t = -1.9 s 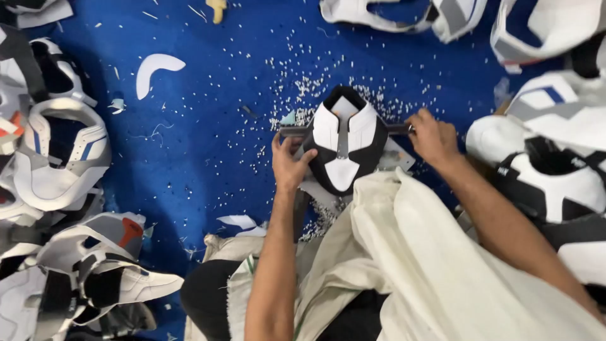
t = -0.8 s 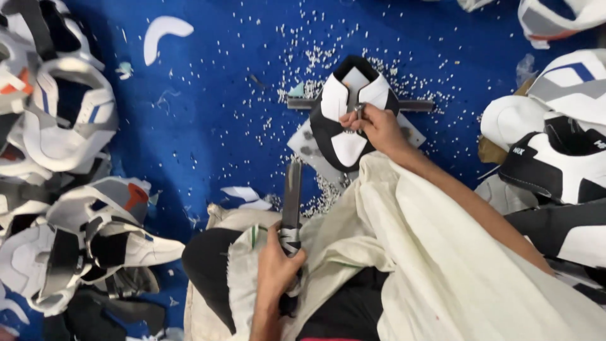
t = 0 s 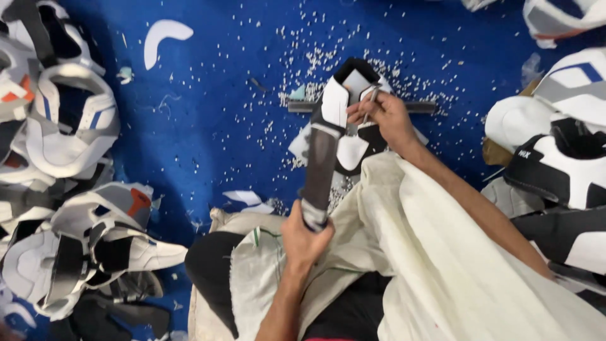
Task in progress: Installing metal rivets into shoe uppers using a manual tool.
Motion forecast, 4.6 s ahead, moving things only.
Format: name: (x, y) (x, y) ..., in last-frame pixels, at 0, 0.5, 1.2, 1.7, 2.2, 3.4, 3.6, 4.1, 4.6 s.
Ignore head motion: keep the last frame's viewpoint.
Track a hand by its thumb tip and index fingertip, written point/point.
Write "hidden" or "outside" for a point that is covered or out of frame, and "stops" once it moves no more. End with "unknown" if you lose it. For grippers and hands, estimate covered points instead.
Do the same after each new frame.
flat metal striking bar with wrapped handle: (320, 175) (293, 251) (335, 159) (338, 155) (333, 158) (272, 201) (233, 307) (287, 182) (314, 171)
small metal punch: (370, 102) (355, 118) hidden hidden (359, 103) (337, 111) (336, 110) (346, 97) (346, 114)
left hand: (330, 219)/(313, 208) (340, 216)/(317, 202) (340, 196)/(321, 186) (341, 195)/(322, 186) (337, 184)/(325, 183) (311, 236)/(288, 223) (302, 297)/(266, 263) (318, 218)/(298, 204) (327, 204)/(309, 198)
right hand: (365, 105)/(361, 112) (353, 121)/(343, 113) (360, 113)/(352, 110) (365, 112)/(350, 104) (362, 101)/(351, 91) (334, 113)/(328, 116) (336, 115)/(333, 118) (342, 99)/(339, 104) (340, 116)/(335, 114)

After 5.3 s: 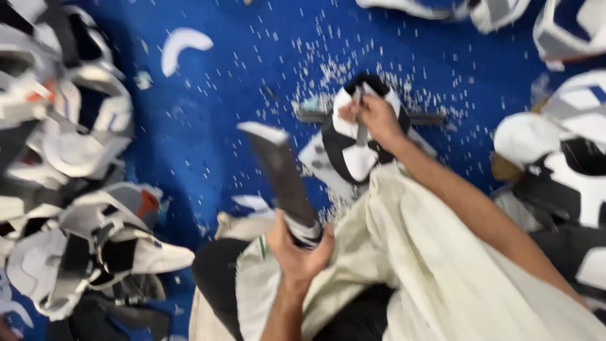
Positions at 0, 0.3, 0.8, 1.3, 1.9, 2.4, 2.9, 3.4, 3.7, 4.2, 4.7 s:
flat metal striking bar with wrapped handle: (287, 188) (331, 158) (310, 221) (255, 287) (298, 228) (302, 225) (306, 221) stops
small metal punch: (358, 102) (357, 105) (354, 111) (360, 89) (424, 96) (430, 75) (453, 60) (414, 103) (417, 112) (423, 125) (427, 136)
black and white shoe upper: (364, 128) (364, 128) (364, 128) (364, 128) (364, 128) (366, 47) hidden hidden hidden hidden hidden
black and white shoe upper: (412, 7) (412, 7) (412, 7) (412, 7) (412, 7) (412, 7) outside (364, 134) (365, 99) (364, 124) (368, 130)
left hand: (329, 221)/(307, 201) (337, 199)/(317, 192) (338, 201)/(316, 185) (330, 246)/(297, 236) (310, 254)/(279, 233) (340, 86)/(320, 79) (309, 186)/(302, 172) (327, 131)/(320, 110) (342, 129)/(349, 111) (325, 144)/(305, 111) (356, 177)/(358, 143)
right hand: (355, 97)/(349, 101) (353, 118)/(342, 113) (357, 110)/(347, 107) (353, 91)/(349, 95) (424, 94)/(416, 93) (426, 79)/(417, 73) (454, 57)/(449, 54) (388, 122)/(387, 83) (387, 114)/(383, 89) (445, 123)/(433, 112) (419, 141)/(418, 109)

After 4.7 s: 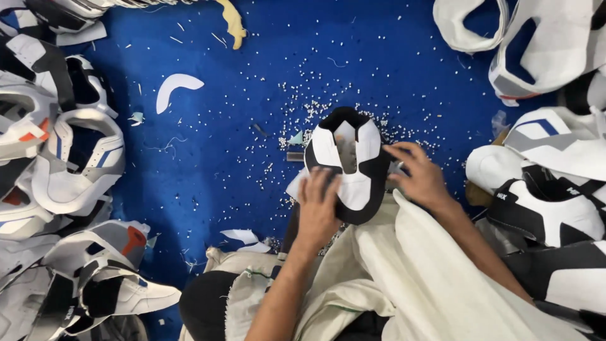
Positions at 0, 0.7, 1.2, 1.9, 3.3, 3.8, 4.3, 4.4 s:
flat metal striking bar with wrapped handle: (289, 242) (289, 242) (299, 239) (290, 263) (299, 283) (317, 264) (314, 274) (327, 224)
small metal punch: (401, 168) (364, 179) (356, 163) (351, 173) (360, 152) (357, 151) (366, 140) (360, 153)
left hand: (338, 207)/(338, 176) (347, 223)/(341, 199) (301, 275)/(284, 238) (336, 282)/(302, 250) (336, 254)/(317, 250) (339, 243)/(322, 238) (343, 253)/(320, 236) (339, 233)/(324, 229)
right hand: (394, 172)/(390, 144) (377, 180)/(358, 173) (352, 165)/(352, 167) (350, 178)/(336, 169) (357, 156)/(352, 158) (354, 152)/(346, 152) (361, 145)/(359, 147) (361, 150)/(355, 152)

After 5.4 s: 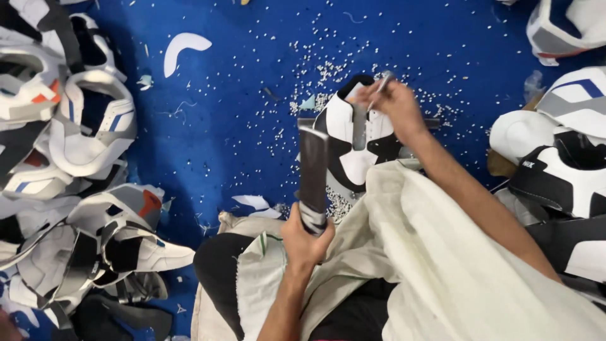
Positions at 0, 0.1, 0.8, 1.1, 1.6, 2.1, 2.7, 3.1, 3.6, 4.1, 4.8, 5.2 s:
flat metal striking bar with wrapped handle: (313, 182) (303, 189) (321, 186) (285, 210) (304, 181) (321, 176) (318, 173) (329, 160) (299, 213) (308, 227) (323, 220) (323, 220)
small metal punch: (381, 90) (360, 107) (345, 144) (346, 124) (348, 115) (353, 126) (353, 96) (349, 102) (343, 109) (428, 90) (446, 99) (442, 133)
left hand: (331, 217)/(312, 207) (327, 223)/(307, 212) (331, 223)/(313, 213) (322, 237)/(295, 218) (325, 218)/(304, 208) (332, 214)/(313, 208) (331, 213)/(311, 205) (332, 203)/(312, 197) (330, 192)/(310, 182) (317, 242)/(299, 235) (255, 136)/(249, 132) (325, 148)/(307, 124)
right hand: (377, 88)/(372, 90) (357, 109)/(353, 109) (346, 150)/(337, 146) (342, 128)/(337, 127) (343, 122)/(339, 123) (348, 126)/(337, 121) (348, 100)/(342, 104) (353, 125)/(333, 116) (338, 108)/(334, 103) (427, 92)/(422, 83) (436, 102)/(427, 94) (418, 142)/(438, 129)

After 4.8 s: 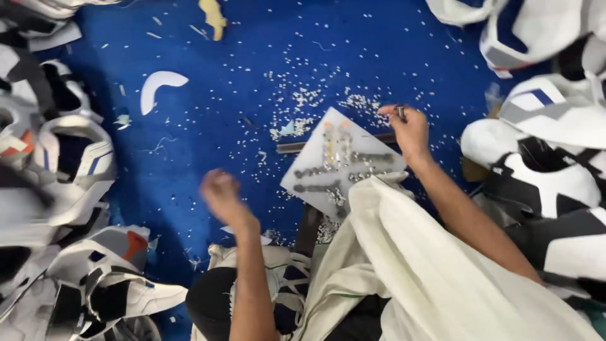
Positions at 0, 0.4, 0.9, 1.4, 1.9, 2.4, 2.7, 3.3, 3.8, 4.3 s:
flat metal striking bar with wrapped handle: (301, 254) (301, 254) (301, 254) (301, 254) (301, 254) (301, 254) (301, 254) (301, 254) (298, 251) (235, 265)
small metal punch: (401, 114) (403, 144) (400, 138) (450, 46) (444, 55) (381, 80) (375, 100) (367, 128) (341, 144) (338, 155)
white and grey shoe upper with blue stripes: (459, 9) (459, 9) (459, 9) (459, 9) (367, 42) (337, 98) (335, 149) (330, 147) (335, 147) (335, 147)
white square punching board: (341, 169) (335, 168) (336, 157) (342, 160) (339, 170) stops
left hand: (223, 175)/(217, 171) (296, 174)/(275, 154) (297, 169)/(287, 155) (302, 167)/(291, 152) (305, 169)/(271, 148) (305, 99)/(304, 79) (307, 184)/(321, 175) (332, 207)/(337, 188) (310, 275)/(281, 245) (302, 302)/(248, 264)
right hand: (392, 117)/(383, 111) (383, 156)/(399, 141) (380, 152)/(393, 141) (427, 49)/(447, 35) (425, 65)/(437, 51) (364, 86)/(355, 65) (377, 162)/(358, 151) (357, 138)/(354, 133) (336, 150)/(333, 149) (332, 160)/(323, 151)

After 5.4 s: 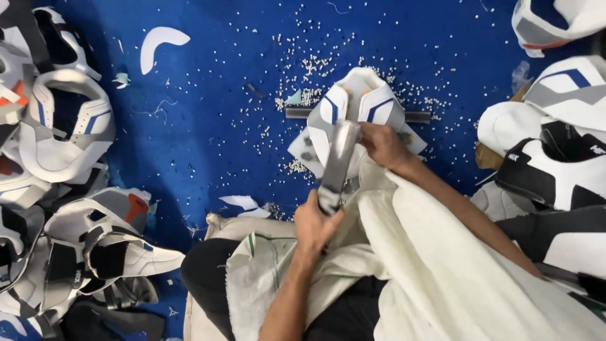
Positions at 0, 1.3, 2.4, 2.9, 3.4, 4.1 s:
flat metal striking bar with wrapped handle: (337, 170) (306, 183) (313, 174) (263, 289) (250, 299) (308, 202)
small metal punch: hidden (368, 91) (374, 85) (336, 123) (341, 109) (338, 115)
left hand: (341, 211)/(322, 204) (346, 210)/(323, 195) (327, 211)/(308, 204) (321, 228)/(291, 216) (316, 245)/(285, 231) (291, 202)/(291, 204)
right hand: (358, 137)/(350, 127) (364, 93)/(361, 93) (376, 79)/(370, 84) (336, 130)/(329, 128) (335, 115)/(332, 115) (339, 118)/(329, 115)

